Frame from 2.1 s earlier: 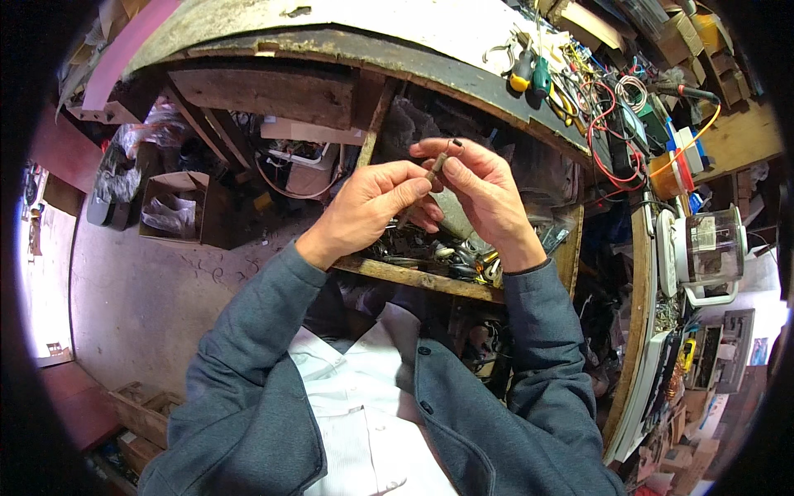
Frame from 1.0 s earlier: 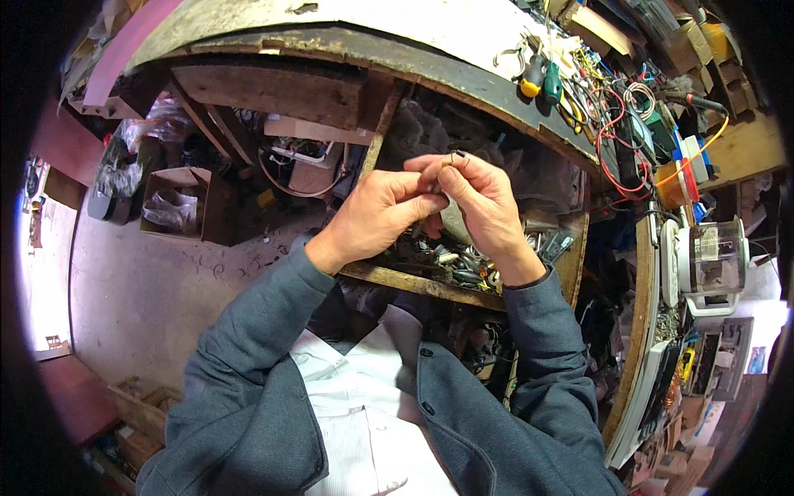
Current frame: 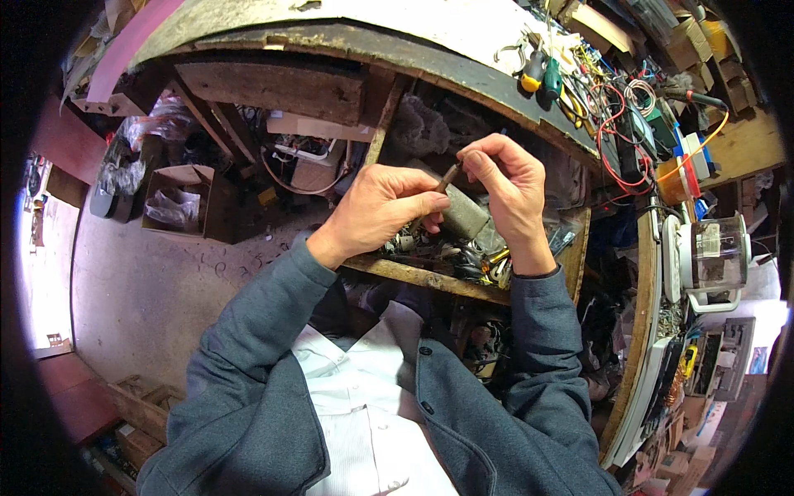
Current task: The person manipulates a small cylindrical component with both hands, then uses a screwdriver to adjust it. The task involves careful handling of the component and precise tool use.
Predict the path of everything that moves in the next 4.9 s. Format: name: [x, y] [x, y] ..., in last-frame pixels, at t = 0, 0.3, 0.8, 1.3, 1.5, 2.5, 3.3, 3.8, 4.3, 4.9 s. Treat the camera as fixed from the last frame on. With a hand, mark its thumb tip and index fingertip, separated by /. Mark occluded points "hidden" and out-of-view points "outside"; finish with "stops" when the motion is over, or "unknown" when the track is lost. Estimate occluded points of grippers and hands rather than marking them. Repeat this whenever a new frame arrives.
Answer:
thin tan cylindrical sleeve: [448, 177] [425, 156] [413, 180] [424, 186] [425, 187] [435, 184] [444, 176] [456, 179] stops
small dark component with wire leads: [460, 160] [432, 130] hidden hidden hidden [417, 155] hidden hidden hidden hidden
left hand: [442, 202]/[449, 203] [431, 179]/[441, 164] [392, 144]/[407, 138] [414, 155]/[421, 155] [418, 159]/[422, 159] [417, 164]/[420, 147] [408, 168]/[420, 154] [410, 182]/[428, 169] [416, 168]/[424, 166] [418, 167]/[423, 167]
right hand: [467, 155]/[460, 154] [446, 165]/[441, 160] [424, 203]/[416, 209] [430, 206]/[428, 217] [429, 212]/[434, 215] [429, 210]/[442, 204] [452, 193]/[465, 185] [471, 186]/[479, 174] stops

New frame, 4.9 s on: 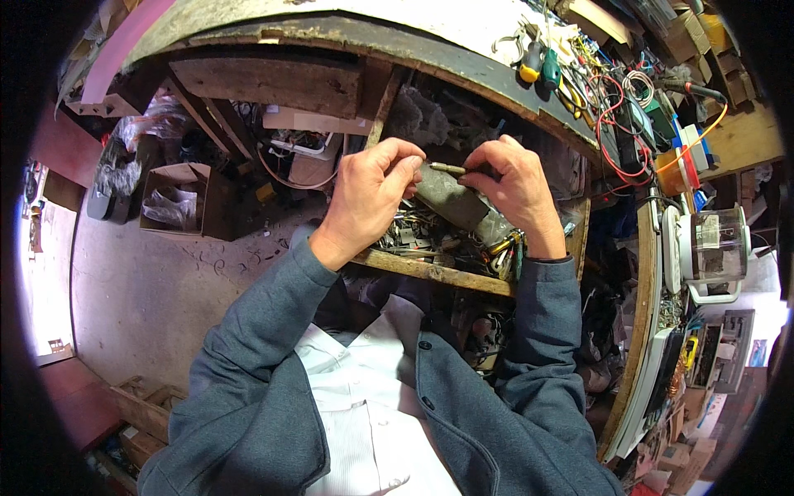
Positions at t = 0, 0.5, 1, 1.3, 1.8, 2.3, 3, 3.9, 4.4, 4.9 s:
thin tan cylindrical sleeve: [452, 169] [448, 171] [446, 170] [452, 165] [450, 164] [436, 165] stops
left hand: [417, 159]/[423, 159] [414, 158]/[421, 158] [410, 157]/[418, 157] [419, 165]/[418, 161] [416, 162]/[414, 157] [406, 155]/[404, 150] stops
right hand: [466, 181]/[475, 167] [460, 183]/[463, 174] [458, 180]/[464, 175] [463, 171]/[467, 169] [462, 171]/[468, 168] [447, 178]/[455, 178] [439, 181]/[439, 163] [448, 175]/[448, 161] [443, 173]/[447, 159] [445, 174]/[449, 169]

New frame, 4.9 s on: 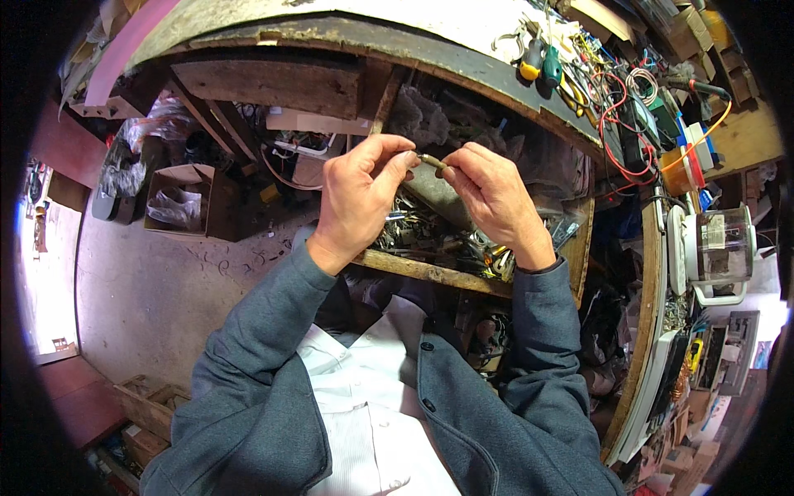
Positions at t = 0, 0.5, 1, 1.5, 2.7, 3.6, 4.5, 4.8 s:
thin tan cylindrical sleeve: [435, 162] [438, 163] [436, 165] [433, 167] [446, 153] [464, 157] stops
left hand: [410, 156]/[410, 149] [408, 156]/[413, 157] [407, 156]/[411, 155] [406, 156]/[409, 153] [415, 158]/[421, 150] [424, 175]/[429, 161] [423, 178]/[417, 125] [423, 176]/[418, 123]

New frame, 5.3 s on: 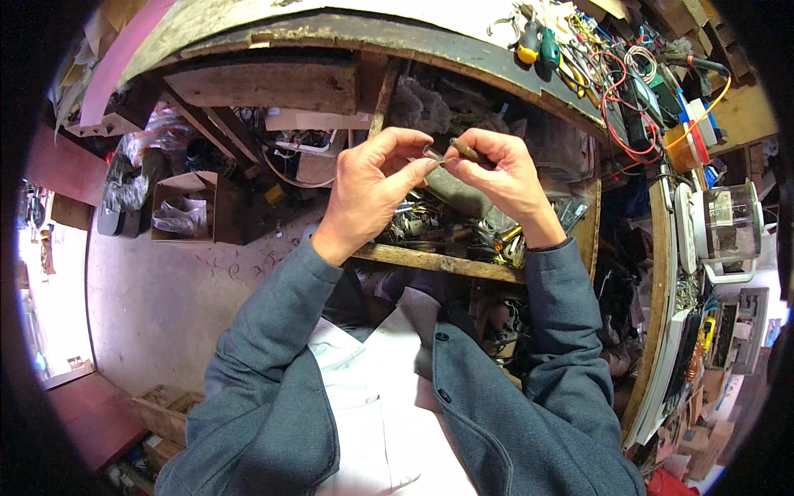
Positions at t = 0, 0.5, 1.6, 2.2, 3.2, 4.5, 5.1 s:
thin tan cylindrical sleeve: [465, 149] [470, 143] [466, 143] [455, 141] [449, 135] [441, 175] [435, 172]
left hand: [427, 162]/[428, 142] [421, 156]/[420, 128] [421, 160]/[424, 149] [417, 163]/[427, 156] [369, 226]/[382, 223] [437, 182]/[440, 172] [435, 177]/[411, 184]
right hand: [448, 164]/[445, 162] [452, 160]/[451, 158] [451, 159]/[450, 158] [455, 152]/[446, 163] [455, 132]/[454, 153] [437, 197]/[426, 190] [437, 178]/[435, 184]

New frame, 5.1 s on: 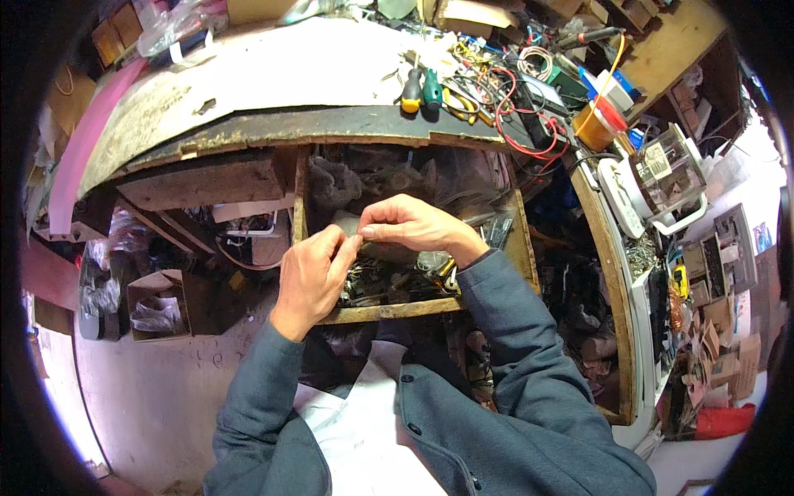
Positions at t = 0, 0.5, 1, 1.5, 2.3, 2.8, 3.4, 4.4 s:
thin tan cylindrical sleeve: [359, 236] [358, 242] [355, 229] [353, 215] [360, 218] [365, 229] [380, 233] [373, 244]
left hand: [357, 240]/[341, 251] [366, 250]/[349, 255] [362, 248]/[349, 253] [331, 226]/[327, 238] [343, 232]/[337, 238] [354, 234]/[345, 236] [369, 246]/[356, 242] [365, 256]/[356, 253]
right hand: [361, 240]/[363, 245] [361, 249]/[362, 250] [364, 243]/[371, 251] [374, 205]/[369, 202] [373, 196]/[385, 213] [378, 216]/[390, 224] [396, 216]/[400, 231] [387, 233]/[392, 236]

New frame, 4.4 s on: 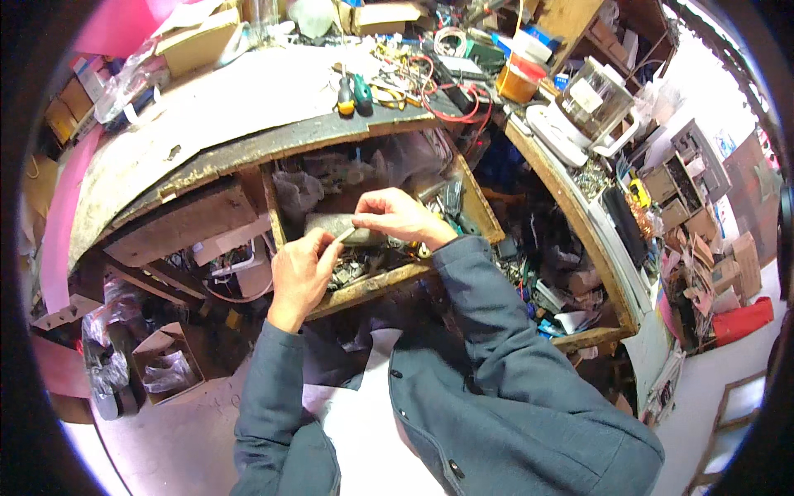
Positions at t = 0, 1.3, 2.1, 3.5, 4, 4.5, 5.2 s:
thin tan cylindrical sleeve: [345, 234] [347, 223] [346, 219] [333, 210] [331, 211] [341, 221] [343, 221]
small clear plastic bag of parts: [449, 198] hidden [415, 158] hidden hidden hidden hidden
left hand: [340, 245]/[332, 246] [337, 238]/[332, 238] [338, 235]/[334, 234] [326, 228]/[325, 227] [324, 237]/[322, 228] [328, 236]/[326, 237] [329, 231]/[326, 234]
right hand: [354, 223]/[360, 225] [424, 171]/[437, 164] [413, 163]/[432, 141] [442, 146]/[433, 141] [475, 169]/[472, 163] unknown

